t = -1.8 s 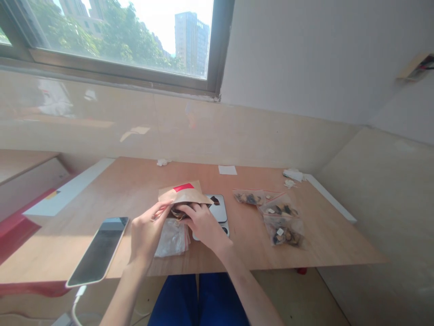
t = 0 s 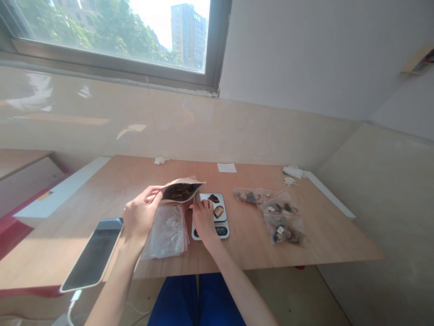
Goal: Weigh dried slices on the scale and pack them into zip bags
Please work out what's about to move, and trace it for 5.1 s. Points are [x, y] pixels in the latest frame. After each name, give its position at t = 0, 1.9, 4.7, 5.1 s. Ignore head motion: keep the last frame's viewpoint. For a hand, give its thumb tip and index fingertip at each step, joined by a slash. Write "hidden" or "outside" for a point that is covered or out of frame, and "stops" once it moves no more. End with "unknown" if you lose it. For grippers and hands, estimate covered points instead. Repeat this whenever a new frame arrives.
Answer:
brown kraft paper pouch with red label: [180, 191] [175, 196] [174, 199] [171, 197]
left hand: [162, 191]/[163, 191] [160, 213]/[161, 210] [158, 220]/[158, 217] [152, 203]/[151, 199]
right hand: [195, 210]/[190, 208] [170, 212]/[167, 210] [172, 220]/[163, 213] [210, 220]/[205, 214]

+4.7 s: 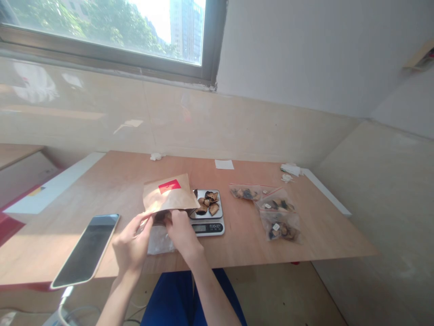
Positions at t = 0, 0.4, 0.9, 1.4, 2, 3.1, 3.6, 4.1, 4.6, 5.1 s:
brown kraft paper pouch with red label: [169, 196] [165, 193] [165, 182] [163, 166] stops
dark-rimmed dried slice: hidden hidden hidden hidden hidden hidden hidden hidden [215, 200] [233, 201]
small dried slice: hidden hidden hidden hidden hidden [216, 194] [235, 199] [234, 204] [239, 210] hidden
left hand: [151, 216]/[152, 213] [145, 199]/[144, 195] [140, 178]/[137, 171] [155, 187]/[145, 180] [180, 229]/[176, 236] stops
right hand: [166, 216]/[157, 209] [205, 217]/[200, 211] [215, 221]/[207, 216] [239, 242]/[229, 243] [211, 248]/[197, 247] [217, 194]/[216, 190] [238, 198]/[236, 195] [231, 202]/[227, 199] [211, 201]/[214, 198] [238, 200]/[240, 197]

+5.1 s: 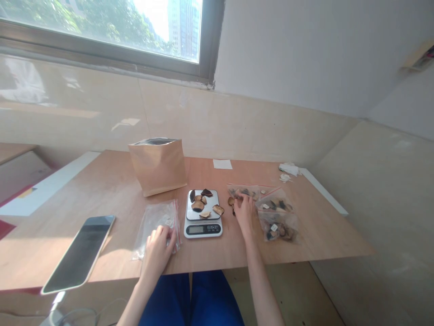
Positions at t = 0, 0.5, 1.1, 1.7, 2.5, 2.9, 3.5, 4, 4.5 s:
clear zip bag with red seal: [159, 220] [159, 220] [159, 220] [159, 221] [166, 221] [175, 206] [177, 205] [169, 206] [168, 207]
bunch of dried slices: [203, 204] [203, 204] [203, 204] [203, 204] [203, 204] [203, 203] [201, 200] [195, 203] [194, 203]
left hand: [174, 231]/[171, 240] [175, 232]/[171, 241] [175, 231]/[171, 240] [173, 238]/[171, 246] [157, 224]/[158, 235] [171, 206]/[168, 217] [180, 204]/[181, 197] [166, 204]/[169, 208] [166, 204]/[166, 214]
right hand: [236, 200]/[238, 197] [225, 201]/[224, 196] [217, 213]/[213, 207] [204, 244]/[198, 239] [204, 223]/[199, 227] [207, 217]/[199, 210] [197, 203]/[192, 199] [191, 193]/[190, 183] [191, 202]/[189, 202]

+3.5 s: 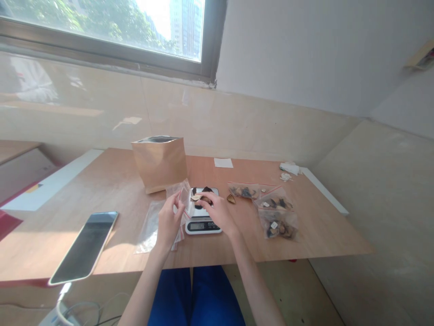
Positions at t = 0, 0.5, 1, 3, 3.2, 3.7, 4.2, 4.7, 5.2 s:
clear zip bag with red seal: [179, 201] [175, 201] [175, 202] [174, 205] [177, 206] [176, 210] [194, 221] [202, 218] [201, 220]
bunch of dried slices: [202, 197] [197, 201] [195, 200] [172, 207] [175, 208] [174, 208] [193, 226] [202, 223] [201, 223]
left hand: [182, 201]/[183, 194] [168, 200]/[171, 205] [168, 201]/[168, 211] [164, 204]/[163, 216] [168, 203]/[168, 214] [167, 208]/[171, 216] [169, 203]/[171, 199] [176, 205]/[177, 206] [173, 205]/[174, 209]
right hand: [198, 200]/[193, 196] [192, 190]/[191, 181] [192, 200]/[190, 200] unknown

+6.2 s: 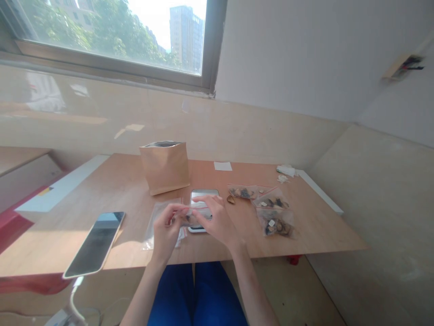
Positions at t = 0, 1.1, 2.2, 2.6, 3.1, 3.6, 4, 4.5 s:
clear zip bag with red seal: [192, 219] [193, 230] [192, 228] [190, 229] [189, 232] [186, 225] [248, 200] [249, 209]
bunch of dried slices: [191, 220] [193, 234] [193, 229] [191, 232] [188, 237] [184, 230] [248, 204] [248, 211]
dark-rimmed dried slice: [231, 200] [231, 200] [231, 200] [231, 200] [231, 200] [231, 199] [249, 238] [210, 202]
left hand: [186, 209]/[185, 211] [183, 212]/[184, 212] [186, 216]/[186, 217] [180, 214]/[180, 217] [172, 215]/[179, 223] [168, 211]/[175, 218] [226, 184]/[221, 186] [165, 162]/[155, 153]
right hand: [198, 210]/[193, 202] [195, 211]/[197, 218] [200, 215]/[200, 221] [208, 216]/[202, 223] [215, 216]/[211, 225] [228, 198]/[225, 197] [246, 238]/[241, 233] [209, 204]/[205, 201]

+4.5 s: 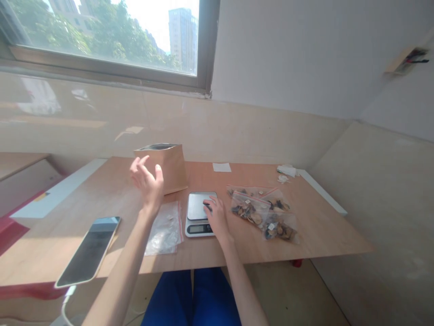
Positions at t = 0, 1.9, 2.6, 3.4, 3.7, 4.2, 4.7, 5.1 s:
brown kraft paper pouch with red label: [165, 168] [169, 195] [169, 183] [168, 186] [169, 188] [171, 191] stops
dark-rimmed dried slice: [207, 206] [203, 197] hidden hidden hidden hidden hidden hidden
left hand: [159, 165]/[148, 157] [151, 212]/[154, 205] [150, 180]/[151, 176] [151, 184]/[152, 181] [151, 188]/[151, 185] [152, 197]/[153, 193] stops

